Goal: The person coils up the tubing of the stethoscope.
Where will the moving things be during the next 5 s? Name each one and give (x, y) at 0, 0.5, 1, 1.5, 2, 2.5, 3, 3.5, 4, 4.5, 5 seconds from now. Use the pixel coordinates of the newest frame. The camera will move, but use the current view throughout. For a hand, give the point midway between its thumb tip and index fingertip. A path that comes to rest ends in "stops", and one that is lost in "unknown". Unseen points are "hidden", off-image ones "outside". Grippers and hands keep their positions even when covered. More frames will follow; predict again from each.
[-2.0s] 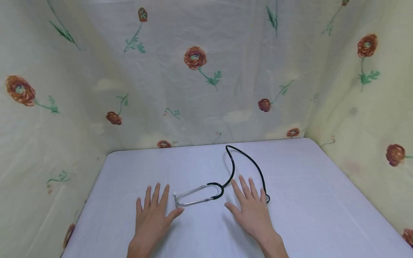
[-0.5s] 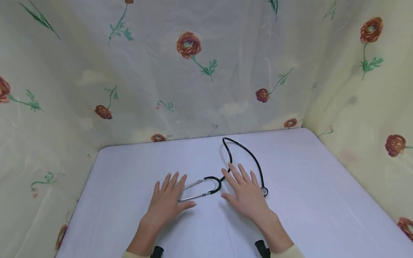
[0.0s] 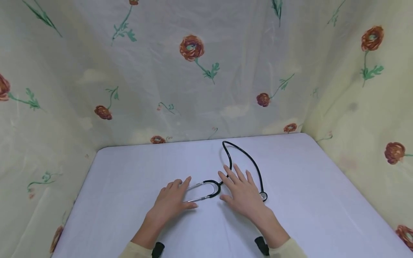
black stethoscope: (219, 185) (219, 185) (219, 185) (220, 189) (219, 184) (217, 184) (216, 186) (216, 191) (216, 200) (219, 204) (218, 200)
left hand: (203, 187) (205, 188) (203, 192) (203, 193) (202, 193) (196, 197) (200, 196) (204, 198) (207, 202) (210, 206) (209, 204)
right hand: (227, 180) (228, 178) (235, 177) (238, 178) (237, 176) (234, 177) (232, 179) (228, 184) (219, 190) (214, 191) (214, 184)

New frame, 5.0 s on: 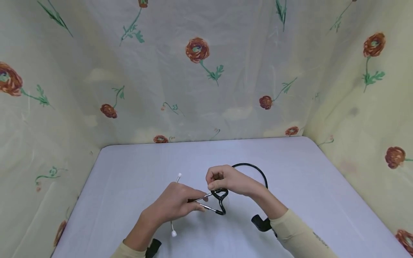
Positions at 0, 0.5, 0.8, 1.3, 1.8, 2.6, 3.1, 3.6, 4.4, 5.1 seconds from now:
black stethoscope: (220, 199) (218, 189) (207, 168) (203, 168) (203, 169) (208, 178) (216, 192) (219, 193) (227, 197) (224, 190)
left hand: (211, 203) (215, 195) (208, 180) (204, 178) (203, 180) (206, 191) (210, 198) (213, 201) (220, 207) (220, 199)
right hand: (216, 183) (218, 180) (211, 189) (212, 191) (216, 192) (222, 189) (223, 187) (224, 182) stops

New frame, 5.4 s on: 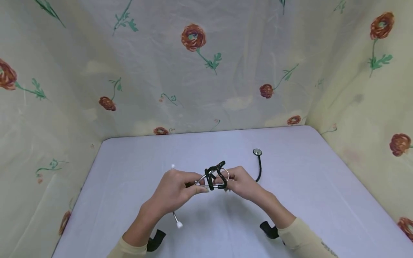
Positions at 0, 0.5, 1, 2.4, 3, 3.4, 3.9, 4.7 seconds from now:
black stethoscope: (217, 173) (210, 166) (207, 165) (212, 186) (225, 191) (227, 193) (227, 191) (218, 173)
left hand: (212, 186) (205, 180) (206, 178) (212, 191) (216, 199) (218, 200) (220, 199) (218, 186)
right hand: (226, 182) (217, 184) (221, 191) (220, 183) (227, 177) (226, 173) (225, 177) (223, 188)

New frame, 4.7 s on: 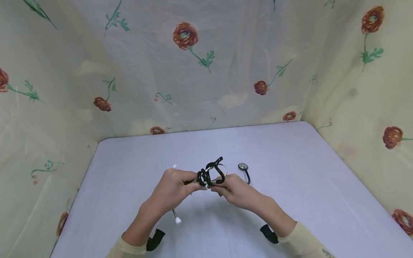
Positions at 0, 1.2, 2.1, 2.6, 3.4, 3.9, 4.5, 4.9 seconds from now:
black stethoscope: (213, 171) (205, 172) (222, 196) (227, 196) (206, 163) (202, 159) (205, 165) (207, 168)
left hand: (212, 183) (205, 183) (215, 203) (222, 202) (211, 177) (207, 173) (204, 179) (207, 180)
right hand: (218, 185) (221, 187) (223, 183) (228, 173) (229, 175) (226, 182) (226, 192) (226, 197)

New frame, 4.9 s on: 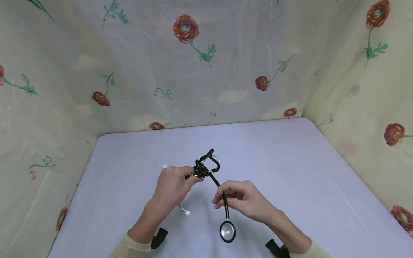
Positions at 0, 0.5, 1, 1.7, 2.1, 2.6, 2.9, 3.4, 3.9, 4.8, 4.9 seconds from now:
black stethoscope: (207, 164) (209, 168) (212, 167) (210, 167) (211, 166) (218, 169) (216, 170) (215, 169) (213, 171) (212, 175) (212, 176)
left hand: (207, 176) (210, 180) (212, 178) (210, 179) (212, 179) (218, 180) (217, 181) (216, 182) (214, 182) (211, 184) (211, 184)
right hand: (226, 194) (227, 198) (228, 188) (229, 185) (230, 183) (229, 181) (228, 181) (228, 180) (226, 182) (223, 185) (224, 186)

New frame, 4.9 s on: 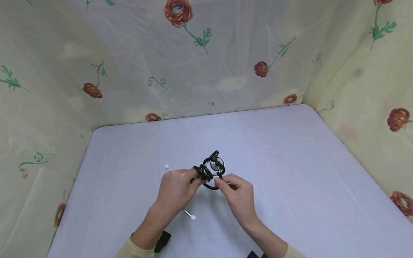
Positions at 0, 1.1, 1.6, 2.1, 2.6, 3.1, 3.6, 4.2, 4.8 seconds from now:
black stethoscope: (210, 168) (214, 171) (213, 173) (213, 174) stops
right hand: (222, 178) (227, 179) (225, 181) (225, 183) (228, 185) stops

